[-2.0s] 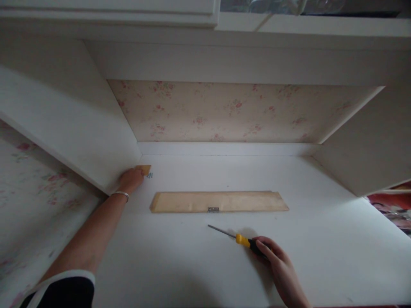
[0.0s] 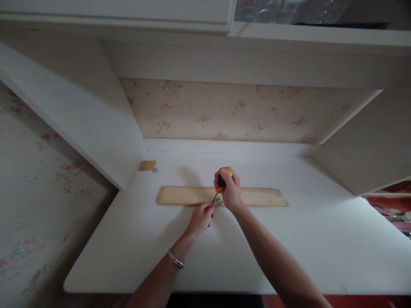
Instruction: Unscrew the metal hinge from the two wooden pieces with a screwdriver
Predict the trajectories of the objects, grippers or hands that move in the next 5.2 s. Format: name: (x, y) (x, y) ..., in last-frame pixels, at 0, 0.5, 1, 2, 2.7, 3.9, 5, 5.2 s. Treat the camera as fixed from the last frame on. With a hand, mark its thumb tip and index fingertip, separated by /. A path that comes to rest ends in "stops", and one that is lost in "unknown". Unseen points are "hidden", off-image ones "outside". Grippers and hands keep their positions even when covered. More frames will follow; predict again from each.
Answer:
right hand: (223, 170)/(220, 177) (211, 171)/(212, 174) (209, 172)/(218, 171) (215, 183)/(212, 174) (209, 179)/(218, 172) (212, 183)/(213, 175) (214, 187)/(210, 174) (208, 182)/(218, 174)

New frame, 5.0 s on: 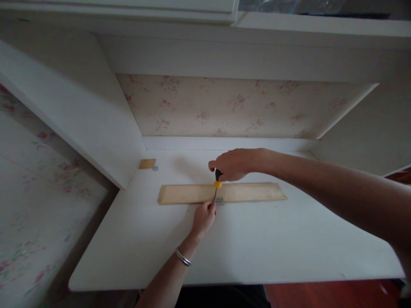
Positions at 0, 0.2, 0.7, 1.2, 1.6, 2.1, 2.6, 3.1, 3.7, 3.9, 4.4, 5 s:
right hand: (217, 182)/(213, 170) (212, 177)/(220, 169) (219, 182)/(214, 172) (214, 182)/(218, 171) (213, 180)/(222, 171) (216, 180)/(218, 172) (217, 185)/(217, 173) (215, 178)/(222, 172) (212, 179)/(221, 171) (218, 182)/(215, 171) (214, 184)/(218, 172) (219, 185)/(211, 172)

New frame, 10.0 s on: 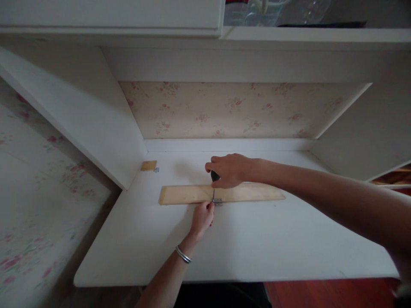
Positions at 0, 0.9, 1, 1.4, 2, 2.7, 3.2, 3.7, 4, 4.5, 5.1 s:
yellow and black screwdriver: (215, 183) (224, 178) (228, 176) (268, 189) (266, 205) (261, 207) (244, 210) (228, 197) (228, 194) (227, 192) (223, 196)
left hand: (213, 204)/(214, 212) (212, 204)/(212, 211) (213, 203)/(212, 207) (213, 199)/(217, 202) (218, 199)/(216, 202) (221, 196)/(214, 199) (217, 199)/(213, 200) (219, 196)/(215, 197) (218, 192)/(213, 197) (204, 186)/(201, 190) (165, 172)/(161, 175)
right hand: (212, 184)/(211, 172) (245, 173)/(236, 177) (253, 173)/(245, 175) (280, 201)/(285, 197) (277, 218)/(281, 216) (267, 220)/(269, 211) (240, 221)/(239, 217) (221, 203)/(224, 201) (222, 200)/(225, 198) (219, 197)/(223, 196) (215, 201)/(220, 202)

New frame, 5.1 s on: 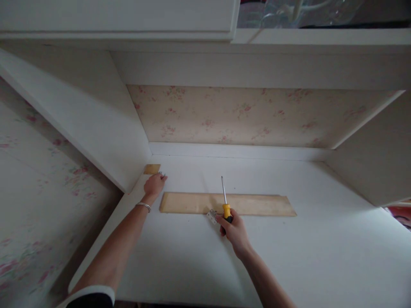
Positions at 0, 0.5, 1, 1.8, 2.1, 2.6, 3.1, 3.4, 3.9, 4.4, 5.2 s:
yellow and black screwdriver: (227, 210) (218, 203) (219, 206) (234, 220) (236, 223) (235, 220) (236, 217) (235, 224) (259, 226) (260, 229) (252, 225)
long wooden plank: (226, 204) (226, 204) (226, 204) (226, 204) (226, 204) (226, 204) (226, 204) (226, 204) (230, 204) (217, 179) (192, 161)
metal hinge: (213, 218) (204, 213) (205, 217) (176, 178) (174, 177) (171, 176) stops
left hand: (166, 177)/(163, 180) (191, 202)/(192, 207) (202, 213)/(201, 218) (176, 180)/(176, 182) unknown
right hand: (217, 216)/(222, 216) (210, 212)/(215, 212) (211, 214)/(215, 214) (227, 224)/(230, 226) (229, 228)/(233, 230) (228, 226)/(231, 229) (228, 223)/(231, 224) (229, 229)/(232, 233) (252, 227)/(252, 235) (252, 231)/(252, 237) (246, 229)/(247, 231)

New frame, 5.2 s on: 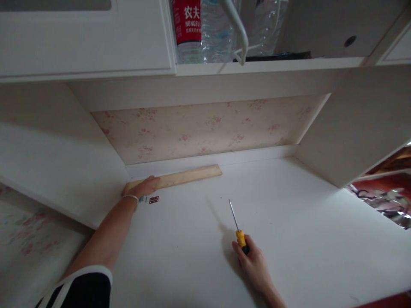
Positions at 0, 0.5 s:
yellow and black screwdriver: (240, 237) (181, 213)
left hand: (154, 188)/(160, 180) (147, 226)/(148, 219)
right hand: (235, 243)/(237, 244) (184, 220)/(185, 218)

